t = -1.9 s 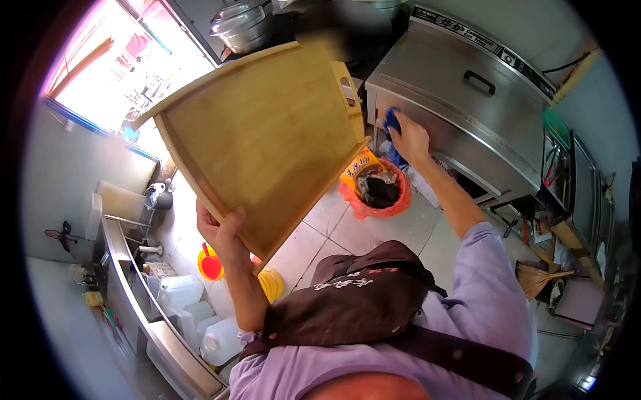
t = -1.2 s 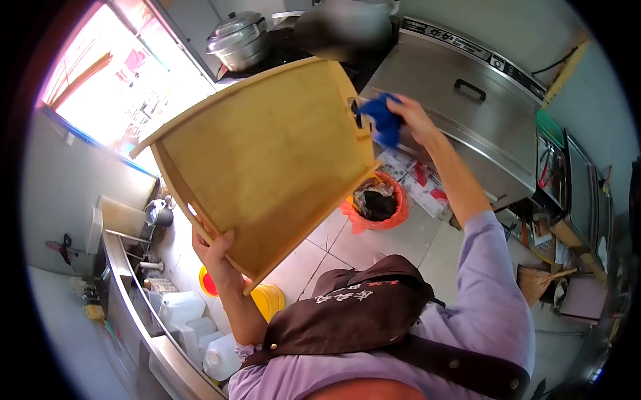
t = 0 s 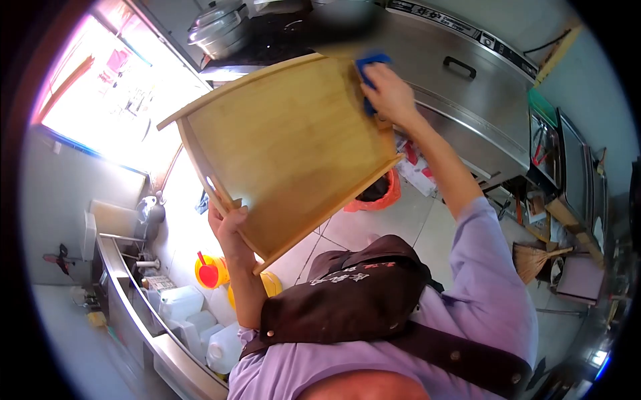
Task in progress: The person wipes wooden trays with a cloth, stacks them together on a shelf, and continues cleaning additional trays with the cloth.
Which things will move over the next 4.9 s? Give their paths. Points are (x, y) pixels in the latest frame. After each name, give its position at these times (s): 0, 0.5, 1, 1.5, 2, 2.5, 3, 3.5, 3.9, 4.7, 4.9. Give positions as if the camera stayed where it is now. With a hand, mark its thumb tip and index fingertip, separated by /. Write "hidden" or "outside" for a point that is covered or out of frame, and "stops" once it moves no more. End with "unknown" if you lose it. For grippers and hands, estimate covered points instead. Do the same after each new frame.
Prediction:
wooden tray: (285, 148) (271, 147) (283, 150) (285, 151) (279, 147) (287, 147) (273, 152) (255, 155) (247, 146) (266, 144) (251, 146)
blue cloth: (371, 75) (380, 120) (332, 77) (337, 129) (361, 145) (366, 103) (373, 121) (375, 124) (374, 114) (291, 244) (318, 210)
left hand: (240, 210)/(230, 184) (236, 212)/(225, 183) (258, 209)/(248, 175) (252, 209)/(242, 177) (253, 202)/(240, 174) (260, 214)/(244, 178) (243, 221)/(229, 191) (229, 212)/(215, 187) (218, 209)/(203, 186) (246, 188)/(235, 172) (230, 198)/(220, 181)
right hand: (366, 87)/(367, 70) (376, 96)/(366, 85) (329, 76)/(331, 67) (328, 87)/(314, 79) (360, 126)/(355, 119) (358, 71)/(370, 64) (374, 90)/(374, 82) (369, 108)/(358, 104) (374, 114)/(369, 106) (286, 232)/(276, 227) (318, 189)/(306, 185)

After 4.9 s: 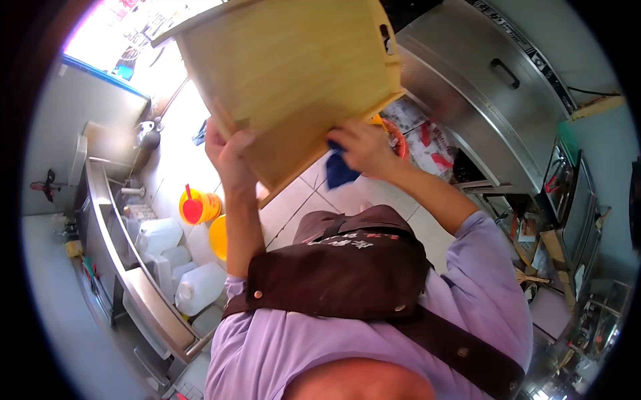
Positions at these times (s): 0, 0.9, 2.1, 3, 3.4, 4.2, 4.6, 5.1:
wooden tray: (288, 78) (283, 63) (304, 66) (277, 82) (293, 82) (293, 76) (283, 79) (294, 68)
blue cloth: (340, 168) (431, 115) (441, 120) (435, 125) (315, 134) (355, 128) (350, 120) (305, 129)
left hand: (247, 132)/(239, 110) (229, 134)/(220, 108) (215, 140)/(209, 109) (223, 138)/(216, 109) (247, 128)/(242, 103) (248, 119)/(240, 96) (246, 126)/(237, 105) (254, 113)/(245, 96)
right hand: (345, 145)/(334, 137) (428, 84)/(435, 75) (433, 104)/(423, 97) (453, 105)/(443, 97) (347, 142)/(330, 129) (355, 105)/(360, 98) (333, 105)/(340, 96) (292, 118)/(288, 119)

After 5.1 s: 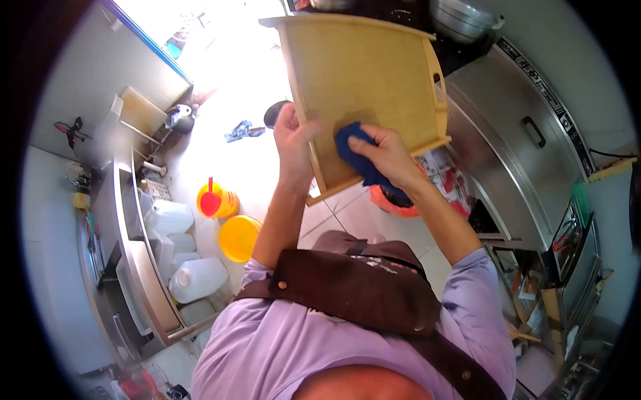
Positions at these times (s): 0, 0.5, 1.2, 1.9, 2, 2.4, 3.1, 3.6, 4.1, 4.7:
wooden tray: (363, 95) (381, 117) (360, 106) (348, 92) (345, 94) (345, 89) (360, 96) (344, 82) (355, 88) (355, 93)
blue cloth: (359, 152) (345, 98) (341, 193) (385, 163) (418, 137) (437, 172) (421, 178) (441, 166) (445, 144) (447, 177)
left hand: (319, 125)/(313, 108) (314, 109)/(321, 106) (319, 111)/(313, 105) (299, 121)/(296, 108) (295, 121)/(293, 106) (295, 124)/(285, 106) (304, 141)/(287, 114) (268, 141)/(255, 116) (285, 147)/(271, 117) (303, 144)/(288, 114)
right hand: (350, 139)/(345, 139) (339, 132)/(332, 124) (343, 189)/(335, 185) (399, 160)/(393, 154) (427, 145)/(421, 137) (447, 143)/(445, 122) (428, 153)/(431, 148) (456, 139)/(447, 140) (439, 155)/(435, 142) (444, 140)/(450, 140)

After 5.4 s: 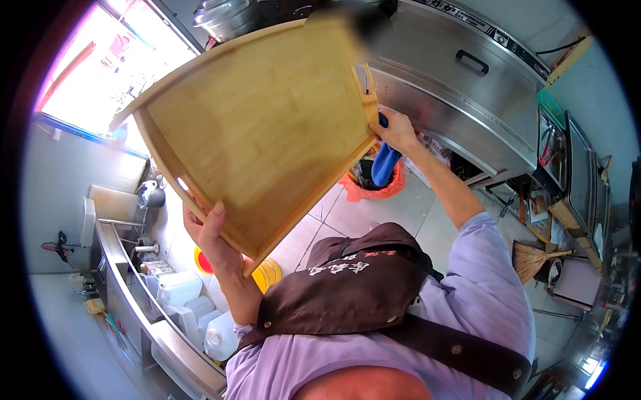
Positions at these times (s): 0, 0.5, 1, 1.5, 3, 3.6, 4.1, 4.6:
wooden tray: (260, 130) (262, 137) (285, 142) (296, 146) (306, 153) (317, 157) (308, 160) (310, 144)
blue cloth: (385, 158) (383, 156) (392, 71) (407, 68) (417, 73) (343, 75) (352, 111) (371, 74)
left hand: (219, 206)/(204, 181) (222, 210)/(208, 185) (228, 214)/(218, 188) (238, 227)/(227, 195) (243, 230)/(234, 195) (271, 214)/(263, 172) (257, 219)/(251, 184) (274, 198)/(266, 170)
right hand: (373, 125)/(378, 120) (376, 132)/(376, 123) (391, 58)/(386, 36) (404, 52)/(406, 45) (420, 61)/(412, 55) (345, 70)/(329, 62) (346, 69)/(342, 62) (362, 77)/(366, 83)

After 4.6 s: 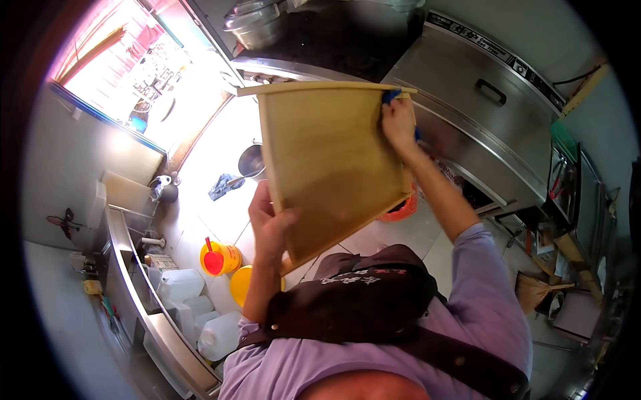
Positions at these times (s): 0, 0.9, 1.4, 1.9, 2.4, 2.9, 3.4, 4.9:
wooden tray: (333, 165) (318, 165) (313, 163) (315, 163) (303, 162) (253, 142) (306, 162) (292, 131)
blue cloth: (394, 100) (340, 110) (335, 134) (378, 144) (294, 138) (417, 172) (342, 108) (449, 147)
left hand: (293, 211)/(288, 184) (290, 211)/(283, 185) (282, 207)/(276, 183) (288, 209)/(278, 186) (280, 202)/(270, 177) (245, 216)/(228, 206) (277, 216)/(268, 204) (234, 208)/(228, 188)
right hand: (385, 103)/(388, 108) (347, 122)/(343, 109) (338, 137)/(329, 122) (375, 118)/(378, 110) (264, 152)/(249, 138) (415, 161)/(406, 159) (334, 107)/(331, 96) (462, 133)/(447, 125)

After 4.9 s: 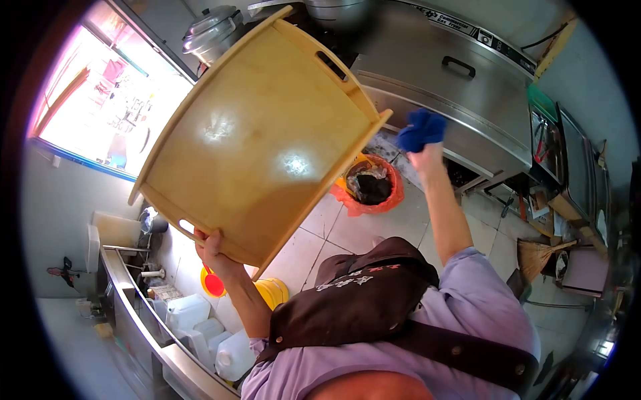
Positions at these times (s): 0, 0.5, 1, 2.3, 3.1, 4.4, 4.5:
wooden tray: (258, 145) (264, 125) (283, 168) (302, 191) (317, 178) (265, 215) (271, 202)
blue cloth: (422, 131) (320, 165) (332, 154) (413, 123) (405, 113) (255, 168) (259, 124)
left hand: (216, 233)/(208, 213) (226, 215)/(216, 194) (241, 210)/(203, 191) (244, 242)/(241, 238) (239, 226)/(247, 224) (282, 233)/(286, 239) (292, 229)/(296, 235)
right hand: (432, 114)/(416, 109) (319, 151)/(313, 149) (331, 166)/(338, 152) (426, 99)/(405, 110) (402, 88)/(398, 112) (256, 183)/(254, 159) (262, 142)/(267, 121)

